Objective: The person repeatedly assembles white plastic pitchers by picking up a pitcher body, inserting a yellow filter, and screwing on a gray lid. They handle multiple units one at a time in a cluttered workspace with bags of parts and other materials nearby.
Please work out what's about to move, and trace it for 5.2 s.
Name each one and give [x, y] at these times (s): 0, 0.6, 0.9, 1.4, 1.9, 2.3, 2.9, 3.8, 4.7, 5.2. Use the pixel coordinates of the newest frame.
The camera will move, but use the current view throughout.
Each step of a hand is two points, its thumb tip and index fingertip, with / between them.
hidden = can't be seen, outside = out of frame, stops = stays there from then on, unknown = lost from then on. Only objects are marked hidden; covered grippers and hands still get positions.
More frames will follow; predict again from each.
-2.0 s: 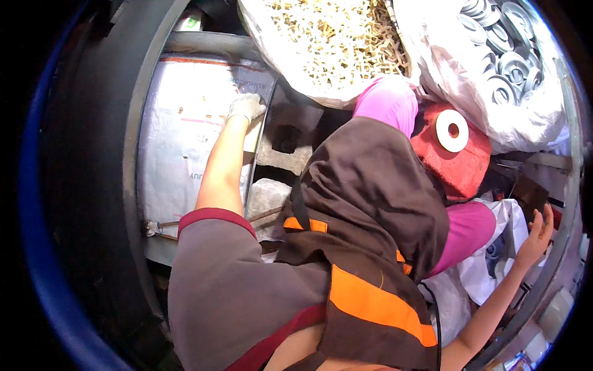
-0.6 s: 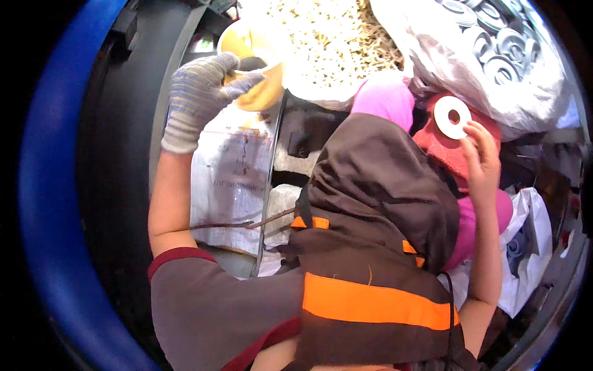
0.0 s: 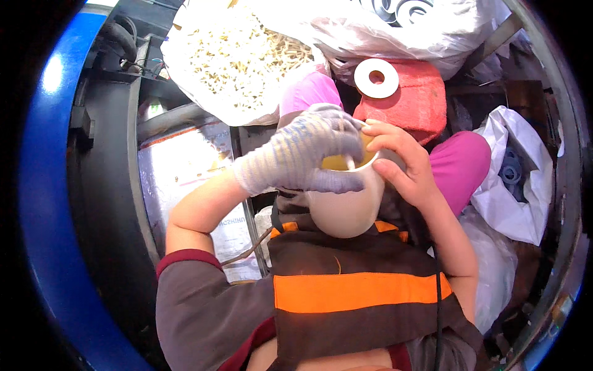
cream pitcher body: [346, 197] [358, 186] [344, 179] [360, 189] [379, 203] [353, 214] [367, 198] [365, 210] [371, 217] [411, 196]
gray pitcher top with spout and handle: hidden hidden hidden [434, 272] [495, 190] [412, 171] [402, 130] [394, 146] [395, 157] [459, 146]
left hand: [356, 182]/[358, 158] [353, 136]/[346, 132] [339, 112]/[357, 118] [378, 130]/[386, 132] [427, 167]/[446, 135] [404, 160]/[428, 146] [364, 100]/[395, 117] [380, 145]/[398, 143] [383, 160]/[396, 146] [396, 93]/[391, 60]
right hand: [373, 167]/[375, 150] [418, 154]/[424, 150] [453, 252]/[445, 257] [437, 266]/[443, 267] [500, 208]/[507, 207] [469, 149]/[420, 101] [441, 139]/[429, 136] [424, 155]/[426, 148] [427, 166]/[426, 183] [494, 171]/[489, 193]

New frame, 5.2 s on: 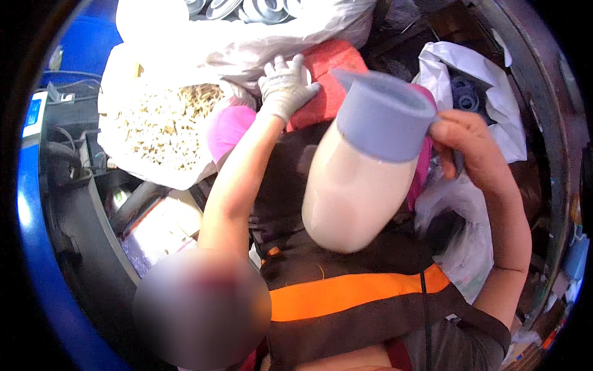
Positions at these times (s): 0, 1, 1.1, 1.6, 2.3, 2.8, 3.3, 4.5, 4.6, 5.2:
cream pitcher body: [356, 192] [316, 87] [317, 88] [312, 94] [337, 100] [361, 120] [292, 131] [239, 92] [244, 98] [271, 130]
gray pitcher top with spout and handle: [385, 117] [307, 49] [304, 45] [356, 62] [380, 52] [370, 41] [220, 92] [179, 143] [181, 147] [200, 150]
white ring-shaped block: [302, 76] outside outside [328, 27] [346, 21] hidden hidden hidden hidden hidden
round gray base lid: hidden hidden hidden hidden hidden hidden outside [335, 79] [343, 63] [342, 103]
left hand: [317, 85]/[299, 57] [320, 11]/outside outside [346, 35]/outside [365, 41]/outside [301, 63]/[293, 47] [242, 108]/[252, 104] [173, 144]/[187, 130] [174, 147]/[188, 132] [191, 143]/[209, 126]
right hand: [435, 125]/[442, 149] [352, 70]/[363, 56] [353, 69]/[364, 55] [357, 74]/[365, 57] [383, 69]/[383, 56] [413, 59]/[407, 56] [280, 13]/[281, 19] [338, 85]/[341, 61] [344, 68]/[346, 48] [348, 123]/[341, 65]

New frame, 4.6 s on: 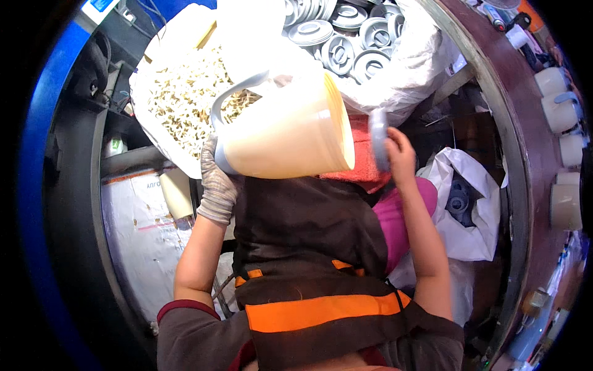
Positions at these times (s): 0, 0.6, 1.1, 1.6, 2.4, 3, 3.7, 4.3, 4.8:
cream pitcher body: [289, 130] [310, 172] [327, 162] [329, 170] [518, 172] [573, 190] hidden hidden hidden
gray pitcher top with spout and handle: [221, 144] [245, 158] [239, 157] [254, 151] [579, 151] hidden hidden hidden hidden
round gray base lid: [379, 140] [381, 179] [405, 171] [399, 188] hidden hidden hidden hidden hidden
left hand: [210, 139]/[227, 133] [234, 146]/[254, 139] [219, 150]/[245, 136] [235, 139]/[260, 131] [294, 141]/[302, 139] [289, 130]/[296, 120] [313, 126]/[309, 128] [333, 123]/[322, 128] [333, 121]/[320, 126]
right hand: [379, 145]/[386, 128] [377, 195]/[390, 151] [413, 146]/[400, 128] [392, 199]/[404, 159] [559, 254]/[539, 233] [455, 148]/[460, 138] [284, 161]/[287, 154] [291, 176]/[295, 166] [287, 176]/[287, 170]

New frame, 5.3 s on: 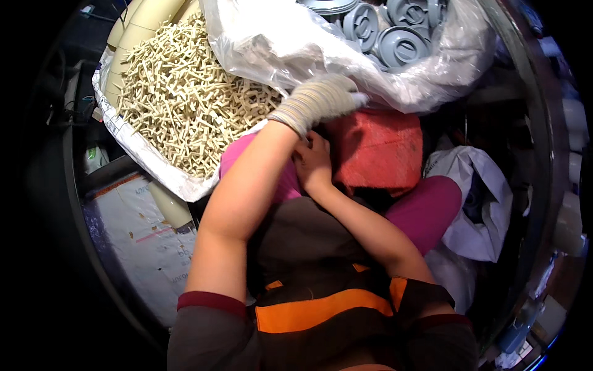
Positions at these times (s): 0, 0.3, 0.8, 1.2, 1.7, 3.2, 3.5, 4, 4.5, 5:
white ring-shaped block: hidden [374, 126] [400, 130] [397, 142] stops
cream pitcher body: [170, 205] [170, 205] [174, 185] [98, 213] [348, 289] [359, 252] [353, 270] [365, 272] [352, 261] [335, 248]
clear plastic bag of parts: [452, 278] [452, 278] [452, 278] [452, 278] [452, 278] [452, 278] [452, 278] [435, 308] [421, 315] [410, 305]
left hand: [366, 100]/[352, 96] [261, 117]/[257, 89] [178, 197]/[180, 193] [121, 219]/[111, 217] [345, 308]/[367, 295] [353, 218]/[355, 197] [373, 208]/[378, 208] [384, 227]/[387, 224] [374, 201]/[377, 211] [358, 193]/[366, 195]
right hand: [298, 154]/[292, 149] [389, 144]/[389, 129] [412, 156]/[421, 142] [388, 174]/[387, 157] [358, 302]/[383, 244] [450, 248]/[450, 239] [424, 281]/[423, 281] [391, 310]/[393, 304] [376, 343]/[386, 342] [332, 320]/[339, 314]

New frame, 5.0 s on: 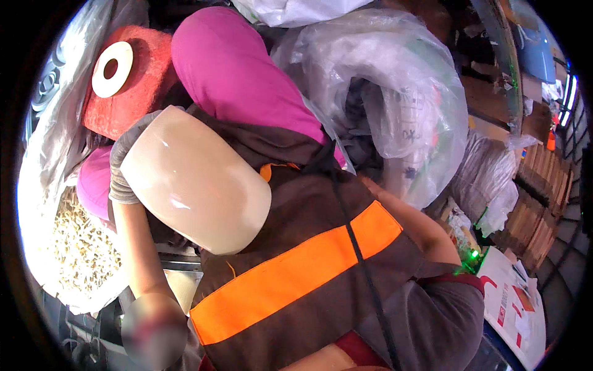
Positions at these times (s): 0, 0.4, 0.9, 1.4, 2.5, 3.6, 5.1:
cream pitcher body: [196, 181] [185, 179] [182, 169] [190, 176] [217, 210] [217, 204] [95, 101]
gray pitcher top with spout and handle: hidden hidden hidden hidden [137, 168] [149, 136] [62, 91]
clear plastic bag of parts: [380, 107] [369, 108] [409, 88] [401, 80] stops
left hand: [142, 137]/[157, 120] [131, 141]/[143, 128] [133, 113]/[170, 100] [150, 132]/[165, 113] [141, 160]/[147, 120] [121, 188]/[147, 131] unknown
right hand: [340, 191]/[344, 175] [327, 166]/[333, 153] [420, 97]/[428, 83] [348, 146]/[346, 142] [129, 190]/[95, 140] [169, 86]/[165, 81] [79, 70]/[90, 53]

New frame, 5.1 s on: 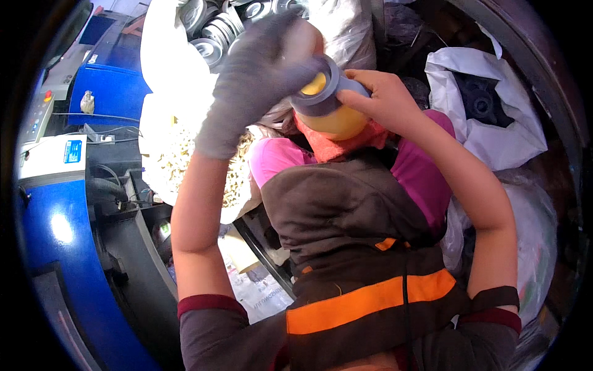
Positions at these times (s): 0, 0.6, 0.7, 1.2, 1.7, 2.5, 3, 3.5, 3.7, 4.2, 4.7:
white ring-shaped block: [304, 41] [201, 17] [185, 17] [317, 61] [300, 117] stops
cream pitcher body: [337, 121] [338, 119] [337, 122] [339, 125] [360, 173] [289, 166] [256, 159] [270, 168] [268, 171] [286, 175] [310, 177]
gray pitcher top with spout and handle: [320, 89] [310, 82] [308, 84] [326, 97] [344, 107] [246, 161] [205, 188] [228, 182] [214, 191] [234, 189] [248, 185]
round gray base lid: hidden hidden hidden hidden hidden [284, 47] [279, 61] [317, 141] [331, 142] [350, 152] [376, 164]
left hand: [316, 62]/[294, 16] [268, 15]/outside outside [328, 65]/[312, 29] [296, 92]/[305, 90] [229, 160]/[250, 143] [196, 193]/[209, 177] [213, 184]/[229, 169] [201, 194]/[214, 178] [216, 187]/[236, 170] [229, 178]/[253, 161]
right hand: [343, 95]/[347, 86] [366, 100]/[376, 86] [366, 101]/[377, 85] [374, 102]/[379, 86] [395, 109]/[389, 108] [278, 50]/[286, 33] [280, 55]/[269, 56] [342, 165]/[310, 113] [341, 174]/[319, 115] [354, 97]/[318, 61] [377, 110]/[323, 79]

